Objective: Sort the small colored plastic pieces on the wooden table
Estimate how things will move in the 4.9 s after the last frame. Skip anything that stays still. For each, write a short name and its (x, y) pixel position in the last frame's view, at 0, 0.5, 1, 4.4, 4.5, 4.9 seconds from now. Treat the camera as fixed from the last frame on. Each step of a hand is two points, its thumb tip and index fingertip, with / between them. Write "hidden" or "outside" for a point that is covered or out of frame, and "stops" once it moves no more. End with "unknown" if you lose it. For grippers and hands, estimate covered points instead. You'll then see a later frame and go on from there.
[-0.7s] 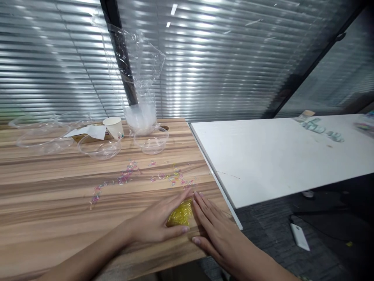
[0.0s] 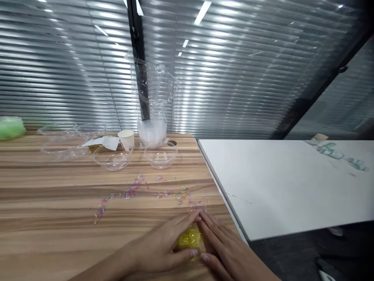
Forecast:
left hand: (192, 258)/(199, 213) (190, 263)/(201, 216) (191, 251)/(204, 224) (180, 222)/(192, 214) (179, 221)/(191, 215) (172, 208)/(179, 202)
right hand: (204, 255)/(195, 220) (208, 248)/(195, 220) (204, 234)/(192, 212) unknown

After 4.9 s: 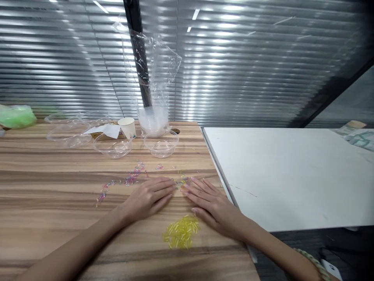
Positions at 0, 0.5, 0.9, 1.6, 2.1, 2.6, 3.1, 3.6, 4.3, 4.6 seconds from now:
cluster of mixed colored plastic pieces: (182, 183) (180, 182) (177, 182) (180, 179) (178, 184) (182, 186) (182, 186) (182, 186) (188, 189) (185, 185)
left hand: (170, 197)/(177, 191) (170, 206)/(182, 197) (163, 189)/(172, 176) (170, 195)/(178, 176) (171, 197)/(175, 179) (174, 230)/(181, 200) (166, 229)/(184, 212) (164, 229)/(181, 212) (176, 190)/(187, 176) (174, 196)/(182, 182)
right hand: (193, 210)/(182, 195) (190, 212)/(180, 202) (187, 208)/(179, 201) (181, 205)/(175, 196) (183, 206)/(178, 200) (200, 229)/(189, 221) (194, 224)/(183, 213) (192, 233)/(179, 216) (192, 228)/(178, 218) (195, 209)/(186, 195)

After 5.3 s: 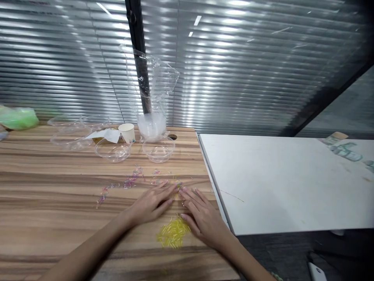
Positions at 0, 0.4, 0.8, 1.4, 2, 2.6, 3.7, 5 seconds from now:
left hand: (172, 202)/(180, 188) (170, 199)/(180, 190) (169, 196)/(177, 186) (171, 196)/(180, 192) (164, 190)/(170, 183) (168, 195)/(177, 187) (167, 195)/(174, 180) (170, 188)/(177, 176)
right hand: (185, 213)/(177, 198) (180, 212)/(175, 197) (180, 213)/(174, 200) (181, 219)/(175, 213) (182, 213)/(174, 205) (181, 201)/(178, 185) (177, 206)/(172, 195) (181, 186)/(173, 177)

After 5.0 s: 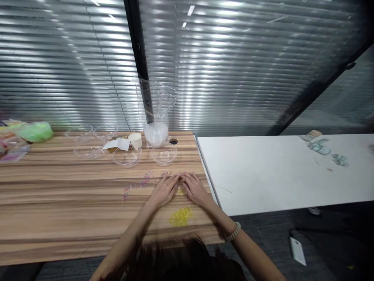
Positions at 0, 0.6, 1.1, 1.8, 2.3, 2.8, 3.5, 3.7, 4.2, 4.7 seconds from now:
left hand: (176, 185)/(181, 176) (173, 185)/(179, 179) (177, 188)/(182, 181) (177, 188)/(184, 184) (174, 186)/(180, 176) (167, 177)/(168, 168) (175, 187)/(181, 179) (177, 190)/(182, 182) (183, 204)/(187, 191) (182, 208)/(186, 194)
right hand: (184, 184)/(178, 177) (184, 185)/(178, 178) (192, 180)/(186, 176) (181, 162)/(181, 156) (172, 166)/(168, 161) unknown

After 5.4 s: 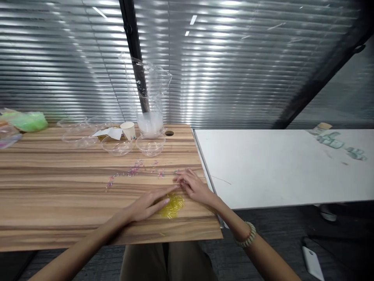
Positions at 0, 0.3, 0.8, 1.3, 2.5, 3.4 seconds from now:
pile of yellow plastic pieces: (172, 205) (171, 206) (171, 208) (168, 207) (164, 209) (151, 238)
clear plastic bowl: (151, 145) (151, 145) (151, 145) (151, 145) hidden (159, 279)
left hand: (168, 201)/(179, 188) (162, 195)/(168, 180) (174, 225)/(178, 192) (150, 163)/(148, 149) unknown
right hand: (183, 183)/(176, 184) (185, 186)/(177, 186) (194, 196)/(189, 184) (167, 220)/(175, 189) (161, 198)/(155, 189) (152, 240)/(142, 231)

